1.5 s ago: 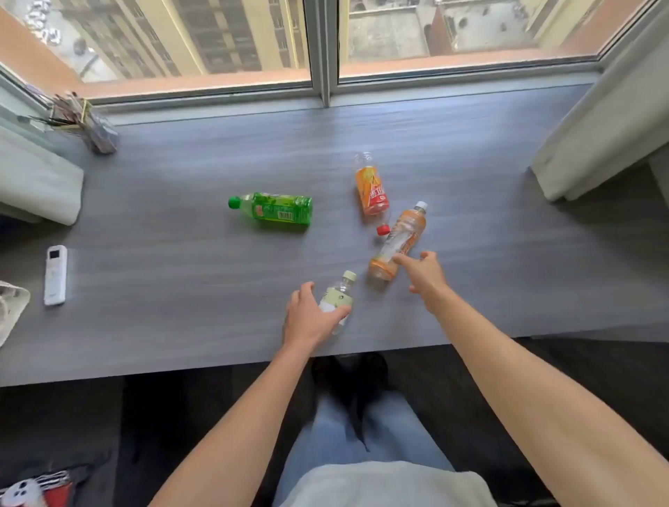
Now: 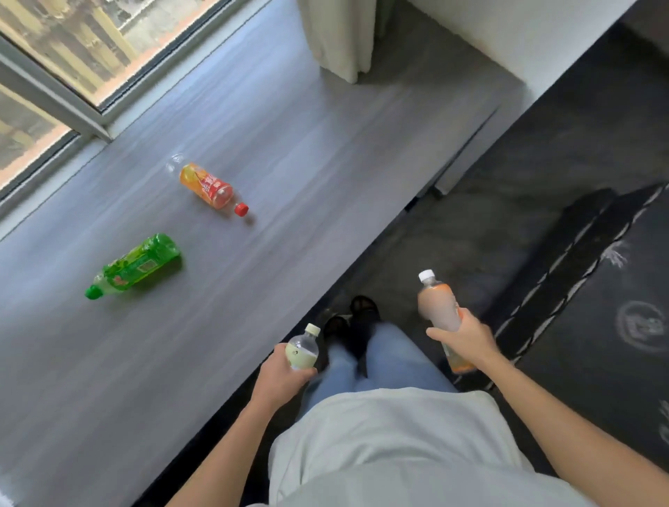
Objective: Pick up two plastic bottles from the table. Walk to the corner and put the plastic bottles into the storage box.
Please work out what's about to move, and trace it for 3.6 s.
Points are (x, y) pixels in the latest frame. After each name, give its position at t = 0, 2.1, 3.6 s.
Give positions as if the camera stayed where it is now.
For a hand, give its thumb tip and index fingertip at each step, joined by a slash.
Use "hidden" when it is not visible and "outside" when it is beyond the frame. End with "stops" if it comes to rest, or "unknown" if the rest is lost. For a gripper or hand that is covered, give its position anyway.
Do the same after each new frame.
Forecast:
clear bottle with pale green label: (302, 353) (656, 91) outside
orange bottle with white cap: (445, 322) outside outside
left hand: (316, 373)/(298, 356) outside/(640, 94) outside
right hand: (428, 330)/(448, 320) outside outside

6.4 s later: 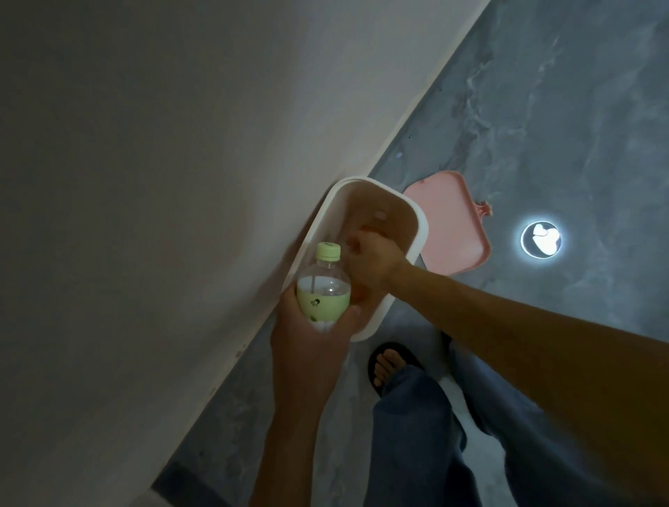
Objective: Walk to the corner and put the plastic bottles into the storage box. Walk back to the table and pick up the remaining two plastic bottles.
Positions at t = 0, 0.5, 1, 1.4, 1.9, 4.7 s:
clear bottle with pale green label: (323, 299) (353, 252) (356, 243) (361, 252) (361, 252) hidden
orange bottle with white cap: (368, 238) (386, 251) (386, 251) (386, 251) (386, 251) hidden
left hand: (363, 307)/(314, 280) (372, 261)/(340, 240) (363, 255)/(340, 242) (366, 368)/(374, 378) unknown
right hand: (345, 257)/(349, 252) (392, 300)/(379, 288) (391, 301)/(387, 291) (524, 367)/(495, 345) unknown

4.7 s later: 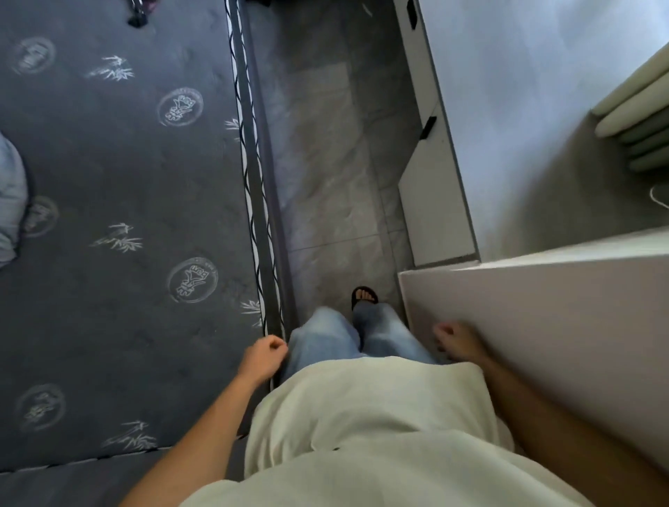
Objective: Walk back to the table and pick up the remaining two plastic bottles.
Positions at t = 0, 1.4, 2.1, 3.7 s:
left hand: (284, 351)/(287, 354) (273, 50)/(277, 60) outside outside
right hand: (437, 334)/(434, 341) (409, 26)/(403, 36) outside outside

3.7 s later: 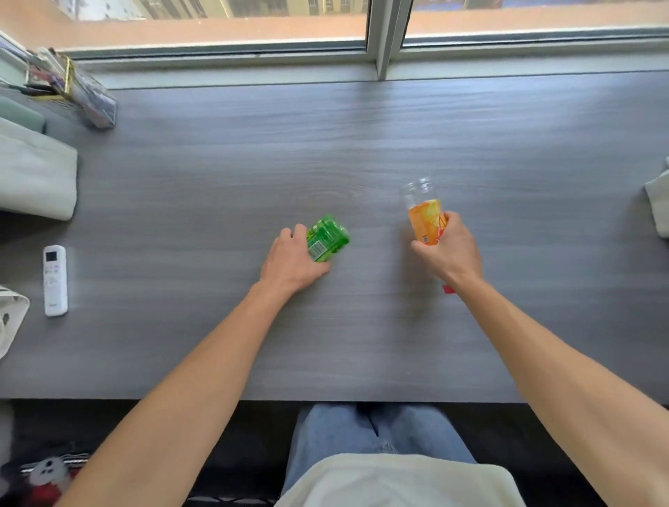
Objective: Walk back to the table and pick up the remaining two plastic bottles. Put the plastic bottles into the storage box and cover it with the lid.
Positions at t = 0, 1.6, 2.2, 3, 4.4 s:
green plastic bottle: (314, 246) (495, 473) (569, 454) outside outside
orange-labelled bottle with red cap: (430, 230) outside outside outside outside
left hand: (329, 264)/(305, 244) outside/(502, 465) (584, 488)/(566, 450) outside outside
right hand: (417, 242)/(439, 218) outside outside outside outside

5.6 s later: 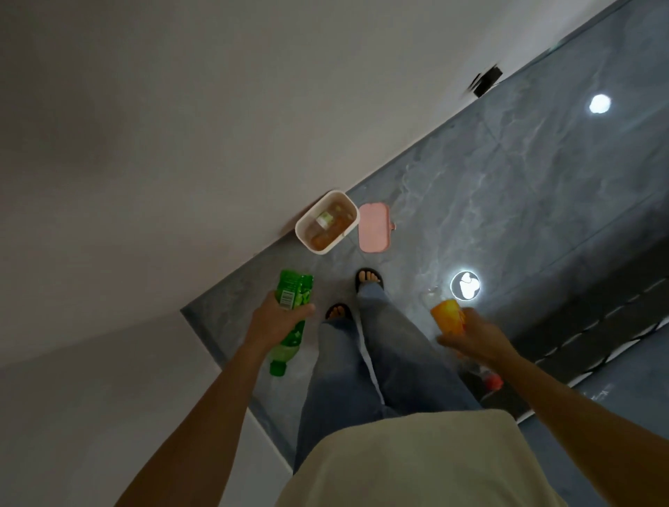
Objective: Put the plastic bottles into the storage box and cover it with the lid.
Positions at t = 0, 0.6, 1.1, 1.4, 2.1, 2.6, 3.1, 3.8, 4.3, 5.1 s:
green plastic bottle: (289, 319) (299, 254) (307, 239) (310, 232) (332, 218) (327, 220) stops
orange-labelled bottle with red cap: (458, 330) (345, 230) (335, 223) (335, 229) (342, 224) stops
pink box lid: (374, 227) (374, 227) (374, 227) (374, 227) (374, 227) (374, 227) (374, 227) (373, 227) (376, 230) (336, 232)
left hand: (314, 304)/(295, 301) (315, 243)/(302, 243) (321, 232)/(310, 228) (325, 226)/(314, 222) (343, 222)/(332, 206) (338, 221)/(326, 206) (331, 225)/(325, 212) (396, 240)/(388, 236) (380, 250)/(380, 247) (333, 236)/(337, 226)
right hand: (437, 340)/(456, 318) (341, 240)/(343, 217) (333, 234)/(322, 222) (331, 239)/(324, 228) (341, 247)/(337, 241) (339, 244)/(335, 242) (341, 243)/(336, 238) (396, 231)/(382, 216) (389, 242)/(387, 236) (344, 239)/(344, 234)

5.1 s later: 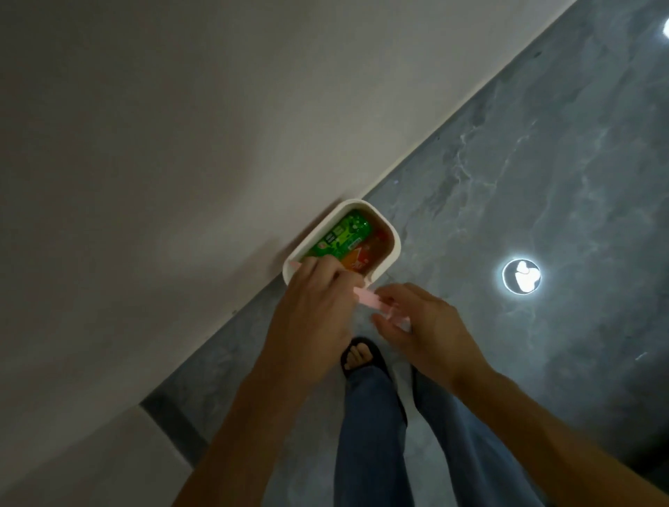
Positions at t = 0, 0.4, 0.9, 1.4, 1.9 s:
pink box lid: (355, 293) (348, 247) (351, 250) (341, 251) (340, 250)
left hand: (348, 308)/(356, 284) (344, 289)/(334, 251) (342, 298)/(327, 266) (336, 304)/(324, 273) (339, 303)/(329, 271)
right hand: (375, 316)/(374, 299) (369, 274)/(361, 275) (372, 279)/(368, 279) (363, 277)/(369, 282) (364, 279)/(371, 280)

